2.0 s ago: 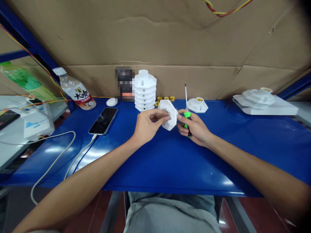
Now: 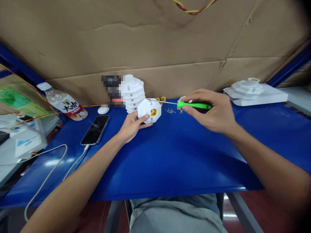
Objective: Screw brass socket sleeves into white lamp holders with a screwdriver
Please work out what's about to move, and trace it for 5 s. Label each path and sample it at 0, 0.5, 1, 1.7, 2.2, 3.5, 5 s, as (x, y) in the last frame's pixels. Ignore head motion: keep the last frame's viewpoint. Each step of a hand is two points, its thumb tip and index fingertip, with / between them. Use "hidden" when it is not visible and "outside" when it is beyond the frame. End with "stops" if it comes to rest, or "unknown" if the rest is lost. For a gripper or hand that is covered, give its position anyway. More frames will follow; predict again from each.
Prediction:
green and black screwdriver: (182, 105) (181, 113) (178, 115) (174, 118) (172, 121) (171, 117) (175, 119)
right hand: (183, 108)/(180, 103) (183, 115)/(180, 114) (181, 117)/(178, 117) (178, 122)/(174, 121) (176, 125)/(174, 125) (177, 122)/(178, 116) (175, 119)/(180, 117)

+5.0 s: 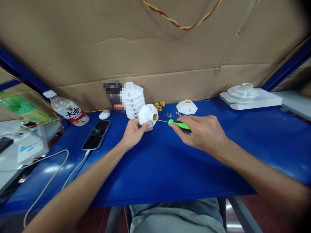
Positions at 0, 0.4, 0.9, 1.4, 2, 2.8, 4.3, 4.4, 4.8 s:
green and black screwdriver: (173, 123) (172, 122) (174, 125) (172, 127) (181, 121) (188, 102) (200, 97) stops
white octagonal lamp holder: (148, 116) (146, 117) (147, 117) (147, 116) (146, 113) (175, 112) (186, 103) stops
left hand: (153, 121)/(152, 119) (152, 121)/(150, 119) (151, 123)/(151, 120) (153, 122)/(151, 121) (148, 118)/(148, 113) (150, 116)/(157, 122) (108, 129)/(96, 125) (105, 130)/(93, 123) (103, 131)/(89, 125)
right hand: (172, 123)/(178, 121) (181, 123)/(173, 122) (173, 127)/(172, 125) (173, 132)/(169, 126) (175, 124)/(177, 125) (176, 110)/(177, 104) (189, 100)/(194, 95) stops

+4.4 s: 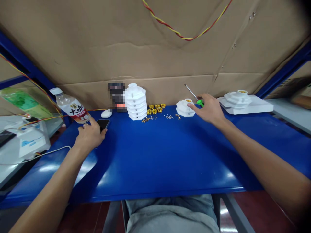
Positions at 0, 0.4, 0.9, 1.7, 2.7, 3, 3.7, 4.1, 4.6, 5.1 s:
black phone with timer display: (117, 97) (117, 97) (118, 98) (119, 121) (120, 119) (120, 119) (118, 124) (118, 126) (117, 126) (113, 131)
smartphone with dark screen: (99, 129) (97, 130) (88, 135) stops
left hand: (106, 128)/(95, 121) (104, 130)/(91, 123) (116, 98)/(115, 95) (116, 119)/(114, 117) (126, 127)/(115, 119) (126, 127)/(115, 122) (124, 131)/(112, 123) (123, 133)/(110, 125) (122, 133)/(106, 122) (118, 137)/(102, 126)

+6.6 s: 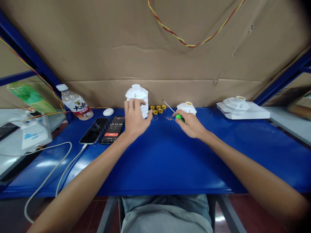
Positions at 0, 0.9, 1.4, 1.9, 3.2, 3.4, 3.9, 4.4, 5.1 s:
green and black screwdriver: (178, 116) (167, 108) (171, 108) (174, 126) (172, 124) (173, 123) (173, 119) (171, 120) (173, 115)
white octagonal lamp holder: (137, 93) (165, 132) (162, 134) (163, 133) (166, 140) (167, 140) (166, 138) (164, 138) (164, 138)
brass socket sleeve: (161, 111) (161, 111) (163, 110) (165, 127) (165, 134) stops
left hand: (149, 111)/(144, 103) (169, 141)/(164, 125) (164, 135)/(161, 127) (165, 134)/(162, 126) (169, 140)/(166, 134) (169, 141)/(166, 133) (166, 140)/(166, 132) (161, 125)/(161, 122) (161, 124)/(162, 122)
right hand: (176, 119)/(173, 118) (163, 114)/(163, 112) (165, 112)/(166, 113) (165, 133)/(163, 128) (167, 132)/(167, 131) (167, 127)/(169, 127) (171, 120)/(170, 121) (170, 120)/(169, 122) (164, 116)/(164, 118)

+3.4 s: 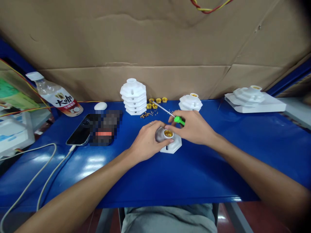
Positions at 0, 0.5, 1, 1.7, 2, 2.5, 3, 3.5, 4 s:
green and black screwdriver: (177, 119) (176, 114) (173, 115) (177, 110) (175, 115) (190, 104) (187, 119) (187, 121) (187, 122)
left hand: (172, 140)/(168, 130) (169, 139)/(168, 129) (162, 122)/(162, 118) (163, 121)/(163, 118) (164, 120)/(164, 119) (160, 120)/(158, 119) (158, 119)/(156, 119) (157, 119)/(157, 119) (156, 121)/(159, 121)
right hand: (170, 124)/(171, 123) (174, 115)/(172, 116) (172, 114)/(170, 117) (166, 111)/(166, 114) (162, 118)/(161, 118) (186, 111)/(184, 103) (185, 124)/(179, 118) (186, 125)/(179, 119) (186, 126)/(178, 121)

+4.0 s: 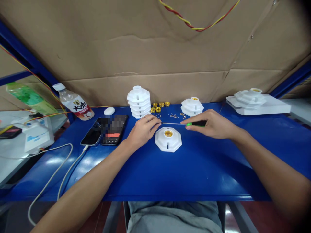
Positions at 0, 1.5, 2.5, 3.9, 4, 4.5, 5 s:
green and black screwdriver: (189, 124) (187, 121) (184, 121) (180, 125) stops
white octagonal lamp holder: (168, 139) (168, 139) (168, 121) (164, 127) (165, 128) (164, 121) (164, 125)
brass socket sleeve: (169, 134) (169, 134) hidden hidden hidden hidden (170, 124)
left hand: (160, 123)/(162, 124) (152, 125)/(157, 118) (163, 123)/(163, 122) (164, 123)/(165, 122) (165, 124)/(164, 123) (161, 119)/(166, 123) (165, 122)/(166, 121)
right hand: (187, 128)/(180, 123) (181, 125)/(177, 122) (173, 123)/(177, 123) (171, 128)/(173, 130) (171, 129)/(174, 131) (171, 126)/(175, 131) (171, 130)/(168, 124)

